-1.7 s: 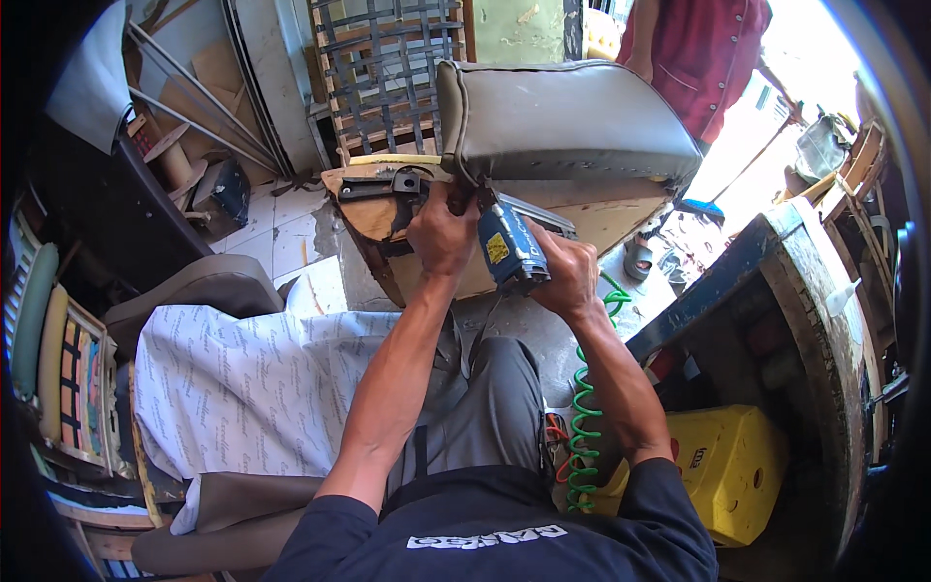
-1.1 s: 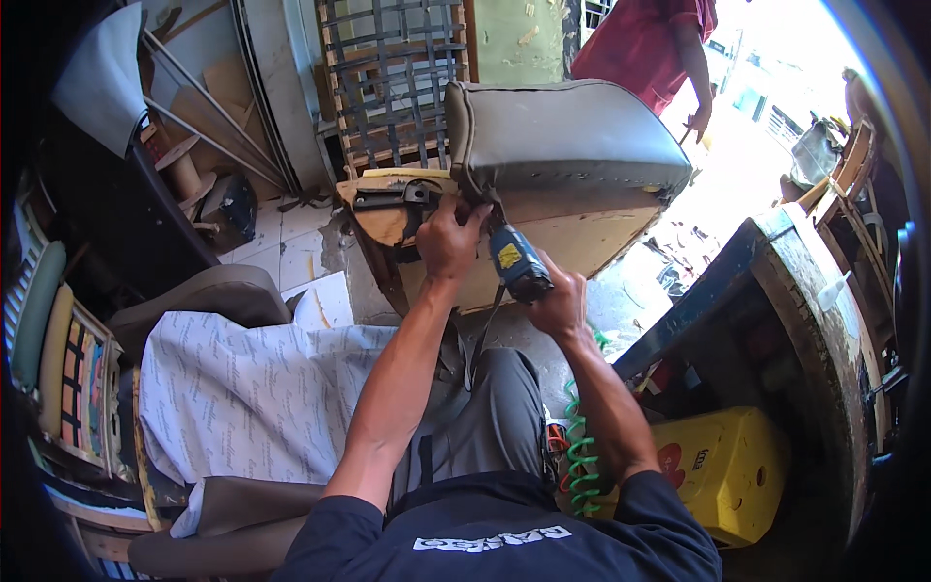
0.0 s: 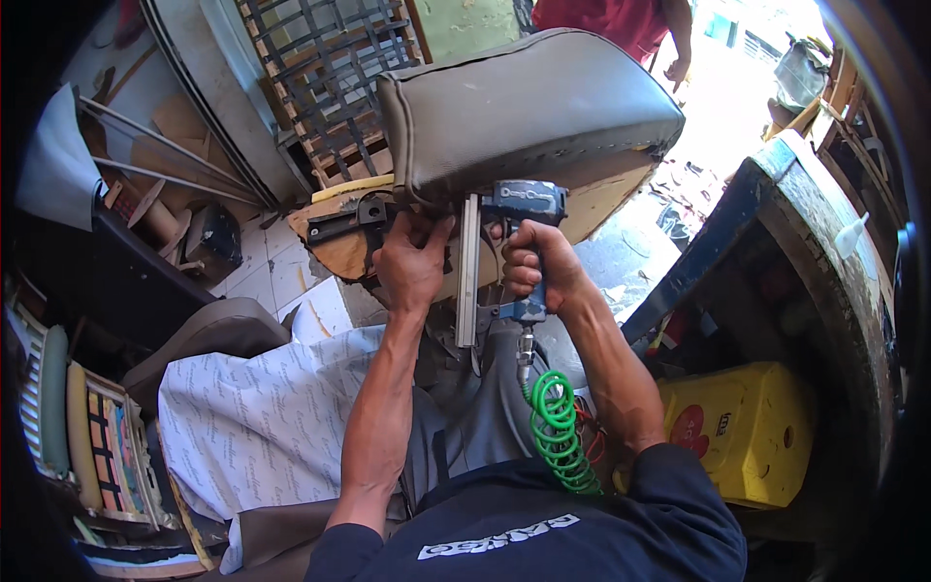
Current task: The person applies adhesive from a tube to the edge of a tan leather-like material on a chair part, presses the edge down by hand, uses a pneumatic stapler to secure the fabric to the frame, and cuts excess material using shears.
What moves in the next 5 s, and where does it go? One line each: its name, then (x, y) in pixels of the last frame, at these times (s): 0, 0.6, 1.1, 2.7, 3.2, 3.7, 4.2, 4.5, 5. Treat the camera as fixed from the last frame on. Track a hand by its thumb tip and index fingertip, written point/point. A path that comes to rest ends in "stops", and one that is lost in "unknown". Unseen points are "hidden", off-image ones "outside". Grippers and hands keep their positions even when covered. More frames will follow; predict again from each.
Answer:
blue pneumatic stapler: (512, 237) (531, 242) (567, 296) hidden (592, 492) stops
orange-handled shears: (586, 429) hidden hidden hidden (584, 423) (595, 416) (543, 432) (516, 367) (506, 378)
chair with tan leather armrests: (509, 153) (528, 152) (527, 165) (548, 244) stops
narrow tan leather strip: (461, 336) (461, 336) (461, 336) (461, 336) (461, 336) (535, 312) (571, 334) (572, 330) (554, 330)
left hand: (448, 216)/(432, 219) (445, 222)/(429, 225) (451, 233)/(435, 234) (481, 334)/(459, 311) (489, 367)/(472, 350) (528, 325)/(517, 310) (549, 324)/(554, 331) (563, 329)/(573, 327) (556, 330)/(579, 326)
right hand: (515, 233)/(501, 227) (518, 241)/(497, 233) (562, 309)/(549, 301) (584, 447)/(606, 437) (579, 451)/(585, 443) (586, 437)/(600, 416) (521, 432)/(535, 414) (493, 402)/(507, 375) (488, 401)/(498, 391)

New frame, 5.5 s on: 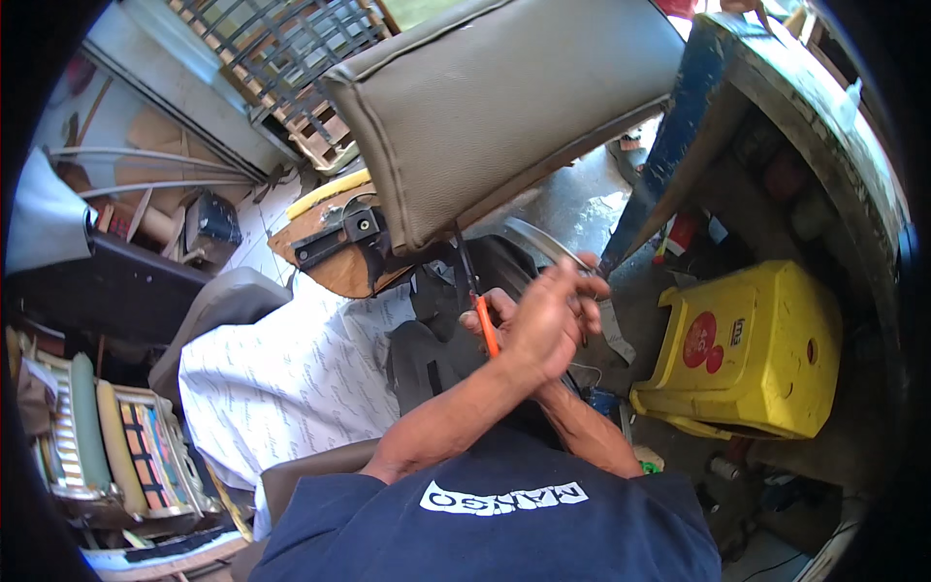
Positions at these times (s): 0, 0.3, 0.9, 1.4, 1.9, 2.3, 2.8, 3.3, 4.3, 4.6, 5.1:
orange-handled shears: (476, 298) (554, 324) (601, 364) (627, 386) stops
chair with tan leather armrests: (480, 138) (480, 138) (480, 138) (480, 138) (485, 104) (476, 103) (475, 108) (468, 99) (504, 106) (498, 101) (512, 92)
narrow tan leather strip: (550, 244) (641, 323) (632, 346) (614, 350) hidden hidden hidden hidden hidden hidden hidden
left hand: (566, 263)/(592, 265) (629, 349)/(646, 353) (609, 362)/(624, 343) (438, 197)/(382, 143) (445, 192)/(413, 133) (444, 195)/(410, 136) (447, 200)/(408, 139) (453, 201)/(413, 142) (472, 92)/(469, 44) (462, 91)/(465, 38) (481, 97)/(486, 7)
right hand: (465, 313)/(485, 316) (547, 324)/(559, 312) (577, 339)/(584, 327) (633, 290)/(616, 285) (574, 309)/(586, 283) (454, 150)/(455, 98) (494, 59)/(492, 43) (646, 91)/(640, 90) (552, 326)/(560, 329) (555, 311)/(560, 310) (565, 332)/(568, 327)

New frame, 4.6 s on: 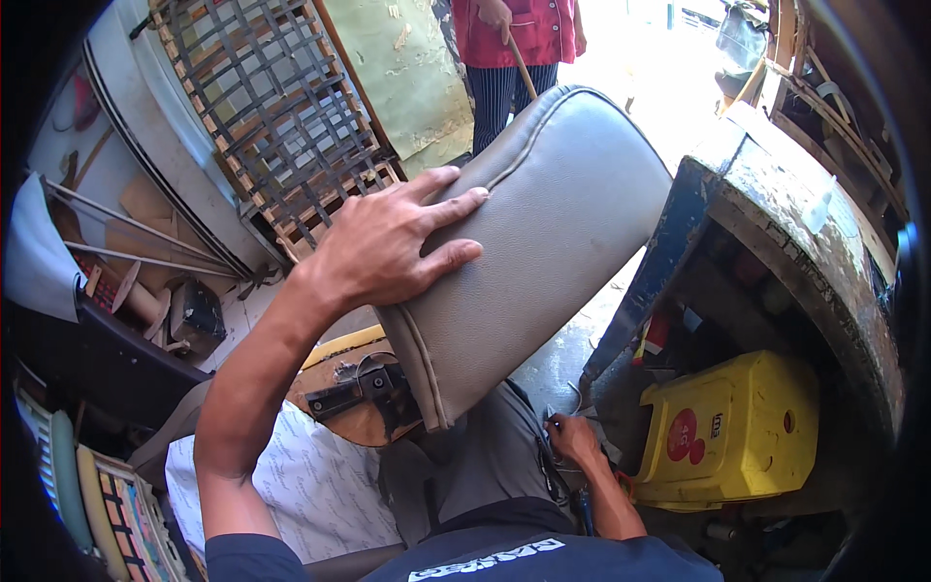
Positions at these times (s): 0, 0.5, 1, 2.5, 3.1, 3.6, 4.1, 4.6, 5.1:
chair with tan leather armrests: (506, 265) (522, 261) (526, 275) (502, 261) (471, 265) (557, 228) (550, 224) stops
left hand: (474, 260)/(476, 195) (493, 268)/(500, 165) (484, 272)/(514, 195) (334, 184)/(362, 177) (289, 192)/(311, 176) (346, 235)/(370, 231) (358, 436)/(360, 417) outside (347, 581)/(350, 576)
right hand: (546, 427)/(550, 424) (556, 443)/(558, 437) (569, 450)/(573, 443) (559, 481)/(564, 474) (577, 426)/(604, 411) (568, 532)/(571, 534) outside/(590, 581) outside unknown

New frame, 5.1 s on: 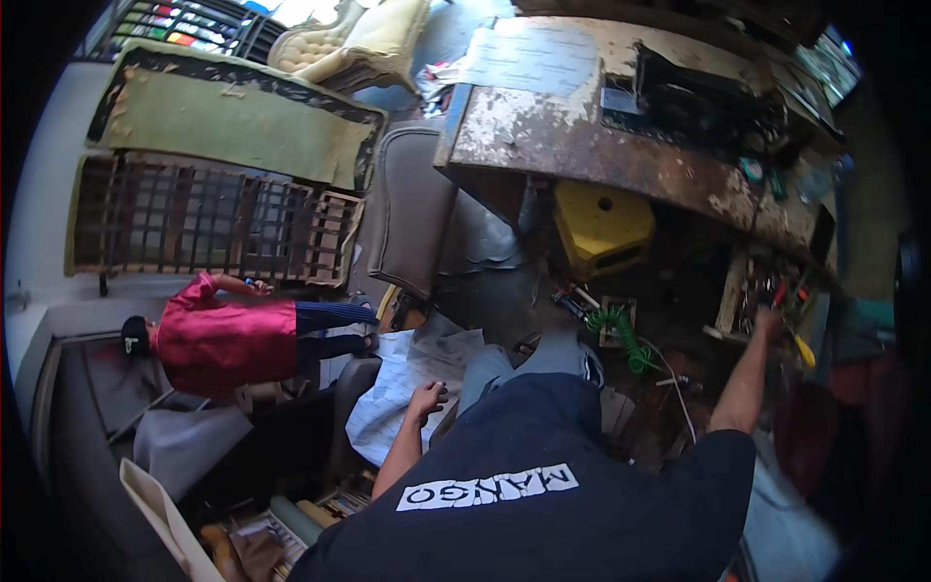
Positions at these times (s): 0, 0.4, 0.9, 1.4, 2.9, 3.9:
chair with tan leather armrests: (410, 215) (410, 215) (410, 215) (396, 213) hidden (389, 198)
blue lighter: hidden hidden (546, 264) (420, 194) (413, 200) (426, 215)
left hand: (439, 381)/(443, 383) (425, 360)/(428, 363) (377, 281)/(371, 276) (409, 247)/(388, 231) unknown
right hand: (766, 291)/(774, 299) (766, 303)/(778, 308) (542, 262)/(558, 236) (407, 196)/(419, 193) (411, 186)/(416, 207) (428, 190)/(425, 221)

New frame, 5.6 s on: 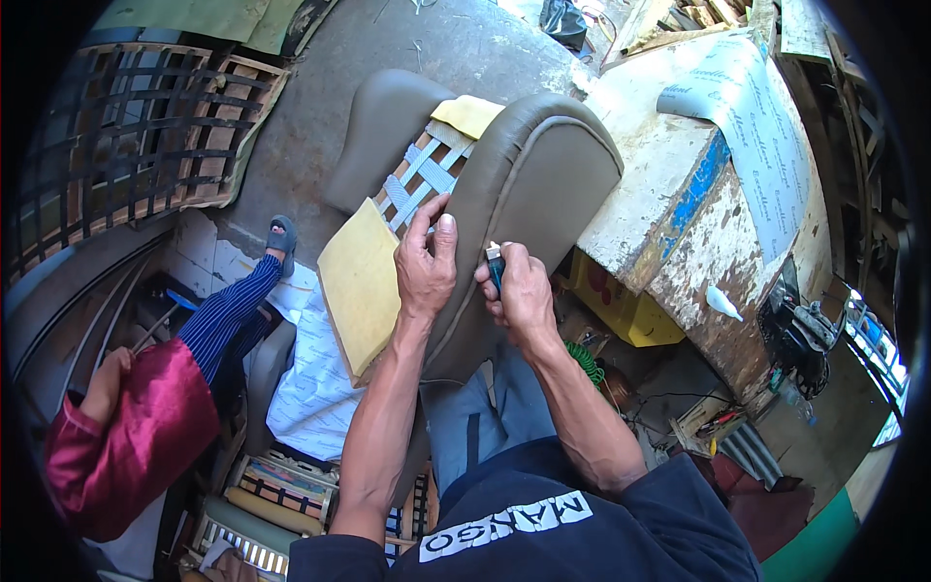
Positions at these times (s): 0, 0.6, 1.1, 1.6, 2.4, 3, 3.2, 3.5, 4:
chair with tan leather armrests: (473, 218) (475, 215) (483, 215) (488, 215) (514, 211) (515, 207) (507, 211) (508, 221) (525, 234)
blue lighter: (495, 268) (509, 285) (511, 288) (508, 285) (504, 287) (498, 282) (497, 284) (534, 281) (558, 266)
left hand: (448, 216)/(445, 197) (455, 221)/(445, 196) (472, 233)/(443, 194) (492, 235)/(445, 194) (531, 140)/(517, 96) (558, 117)/(524, 87) (556, 118)/(519, 90) (589, 171)/(602, 133) (557, 146)/(575, 105)
right hand: (512, 241)/(483, 280) (533, 243)/(490, 283) (542, 243)/(494, 288) (538, 241)/(489, 289) (530, 240)/(483, 290) (518, 238)/(473, 290) (519, 241)/(475, 290) (558, 248)/(506, 284) (579, 236)/(532, 264)

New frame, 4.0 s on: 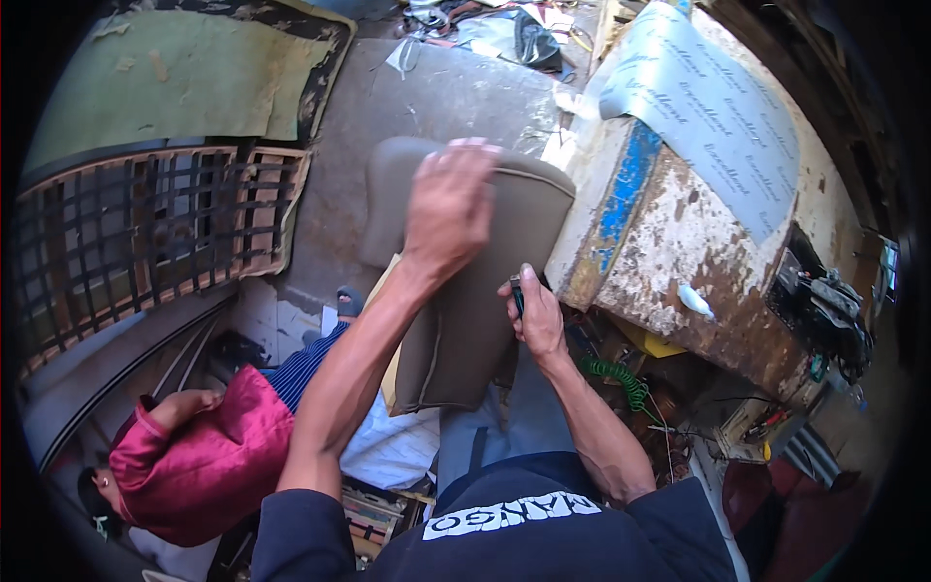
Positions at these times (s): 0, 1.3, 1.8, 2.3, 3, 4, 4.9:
orange-handled shears: hidden hidden hidden hidden (566, 381) (523, 242) (527, 231)
chair with tan leather armrests: (465, 276) (456, 267) (463, 272) (444, 270) (457, 282) (453, 230) (454, 225)
blue lighter: (516, 295) (606, 280) (664, 215) stops
left hand: (479, 196)/(483, 156) (454, 281)/(407, 242) (454, 277)/(400, 232) (464, 288)/(394, 223) (465, 281)/(440, 236) (471, 197)/(440, 174) (472, 200)/(439, 176)
right hand: (525, 266)/(499, 298) (612, 266)/(593, 267) (538, 355)/(540, 343) (578, 300)/(582, 291) (552, 385)/(562, 383) (540, 218)/(504, 255) (539, 208)/(504, 244)

